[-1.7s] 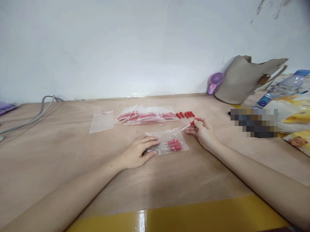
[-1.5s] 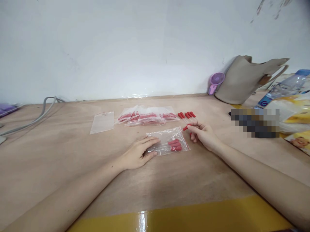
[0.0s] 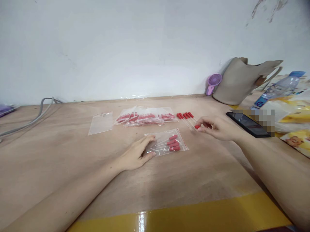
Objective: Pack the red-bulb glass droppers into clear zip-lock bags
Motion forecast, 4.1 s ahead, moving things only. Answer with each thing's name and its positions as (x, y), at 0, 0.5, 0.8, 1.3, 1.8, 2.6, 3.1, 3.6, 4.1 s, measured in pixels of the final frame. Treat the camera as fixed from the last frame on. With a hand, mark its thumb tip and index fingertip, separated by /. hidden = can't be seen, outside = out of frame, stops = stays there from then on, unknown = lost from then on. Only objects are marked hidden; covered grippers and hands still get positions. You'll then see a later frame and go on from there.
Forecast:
clear zip-lock bag: (166, 142) (166, 142) (166, 143) (166, 142) (166, 142) (166, 142) (187, 110) (159, 115) (161, 114)
red-bulb glass dropper: (201, 126) (193, 124) (191, 125) (183, 128) (169, 137) (164, 139) hidden hidden hidden
left hand: (154, 153)/(157, 142) (154, 153)/(158, 141) (154, 153)/(158, 141) (155, 153)/(158, 141) (155, 153)/(158, 141) (155, 153)/(159, 140) (155, 153)/(159, 143) (156, 154)/(160, 144) (117, 124)/(110, 119)
right hand: (197, 130)/(197, 129) (199, 114)/(204, 116) (199, 116)/(203, 117) (190, 123)/(193, 123) (175, 134)/(177, 133) (174, 130)/(176, 135) (201, 104)/(196, 104) (164, 116)/(166, 121) (182, 120)/(185, 122)

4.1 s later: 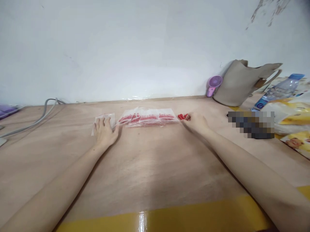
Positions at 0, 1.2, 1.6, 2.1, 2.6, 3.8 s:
clear zip-lock bag: (104, 124) (166, 150) (167, 149) stops
red-bulb glass dropper: (191, 119) (190, 129) (186, 130) (178, 144) (177, 146) (174, 152)
left hand: (119, 125)/(112, 120) (154, 164)/(163, 153) (155, 162)/(164, 153) (156, 160)/(166, 148) (159, 165)/(168, 146) (159, 163)/(165, 149)
right hand: (183, 121)/(186, 123) (185, 128)/(195, 118) (186, 126)/(193, 123) (189, 145)/(188, 140) (185, 146)/(182, 143) (178, 148)/(184, 149)

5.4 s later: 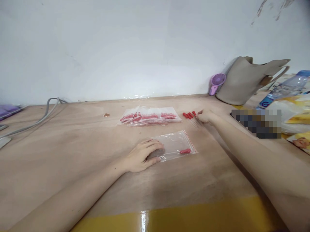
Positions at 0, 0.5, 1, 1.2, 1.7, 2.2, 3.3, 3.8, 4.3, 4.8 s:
red-bulb glass dropper: hidden (197, 122) (186, 133) (184, 137) (177, 142) (173, 145) (170, 148) stops
red-bulb glass dropper: (194, 119) (194, 119) (194, 119) (194, 119) (194, 119) (194, 119) (197, 114) (194, 129) (181, 142) (170, 145)
left hand: (161, 159)/(166, 149) (157, 155)/(164, 143) (158, 155)/(163, 141) (158, 156)/(162, 142) (158, 157)/(163, 142) (160, 158)/(165, 144) (158, 154)/(160, 151) (158, 154)/(162, 145) stops

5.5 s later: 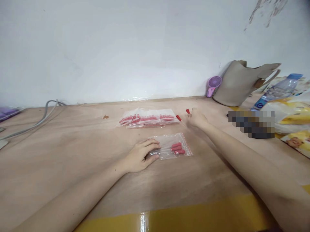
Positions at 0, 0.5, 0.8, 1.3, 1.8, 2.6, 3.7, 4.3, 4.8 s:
red-bulb glass dropper: (190, 115) (192, 126) (180, 134) (172, 139) (171, 143) (165, 144) stops
red-bulb glass dropper: (182, 122) (182, 122) (182, 122) (182, 122) (182, 122) (201, 121) (177, 135) (166, 140) (164, 141)
left hand: (158, 156)/(163, 148) (158, 156)/(162, 147) (157, 156)/(161, 142) (157, 156)/(161, 142) (157, 155)/(161, 143) (157, 155)/(161, 145) (157, 155)/(161, 141) stops
right hand: (185, 116)/(187, 116) (191, 122)/(198, 119) (186, 127)/(188, 128) (180, 136)/(182, 136) (179, 141)/(180, 138) (197, 118)/(201, 114) (182, 134)/(184, 132) (172, 136)/(175, 136) (172, 139)/(174, 136)

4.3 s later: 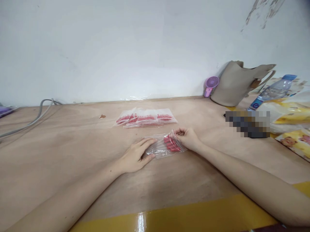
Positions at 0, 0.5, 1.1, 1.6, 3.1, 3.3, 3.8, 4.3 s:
clear zip-lock bag: (161, 115) (161, 115) (164, 116) (136, 120) stops
clear zip-lock bag: (165, 145) (165, 145) (167, 146) (171, 131) (160, 124) stops
pile of bagged droppers: (146, 118) (146, 118) (145, 118) (114, 125) stops
left hand: (154, 154)/(159, 141) (154, 153)/(158, 142) (167, 125)/(167, 115) (136, 127)/(138, 120) (156, 132)/(157, 133) (161, 131)/(162, 131) (167, 130)/(165, 133) (159, 131)/(160, 133)
right hand: (169, 136)/(172, 136) (170, 138)/(172, 136) (172, 140)/(173, 137) (180, 128)/(185, 127) (172, 130)/(171, 131) (170, 130)/(170, 132) (170, 130)/(170, 133) (173, 129)/(174, 132)

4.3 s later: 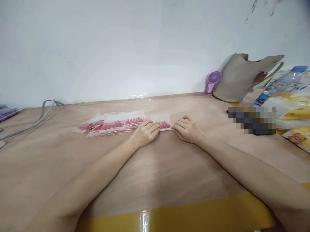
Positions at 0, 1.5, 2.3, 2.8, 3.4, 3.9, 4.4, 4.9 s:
clear zip-lock bag: (135, 119) (138, 119) (157, 120) (156, 119) (157, 119) (157, 122) (157, 122) (187, 117)
clear zip-lock bag: (160, 122) (185, 117) (189, 117) stops
left hand: (159, 130)/(160, 131) (139, 125)/(141, 121) (151, 129)/(152, 128) (160, 128)/(160, 129) (163, 127)/(161, 130) (150, 130)/(149, 132) (153, 134)/(150, 121) (149, 129)/(149, 121)
right hand: (173, 127)/(174, 130) (185, 127)/(185, 124) (168, 126)/(166, 129) (166, 126)/(167, 129) (167, 127)/(168, 129) (170, 126)/(170, 129) (167, 126)/(165, 128) (202, 119)/(199, 119)

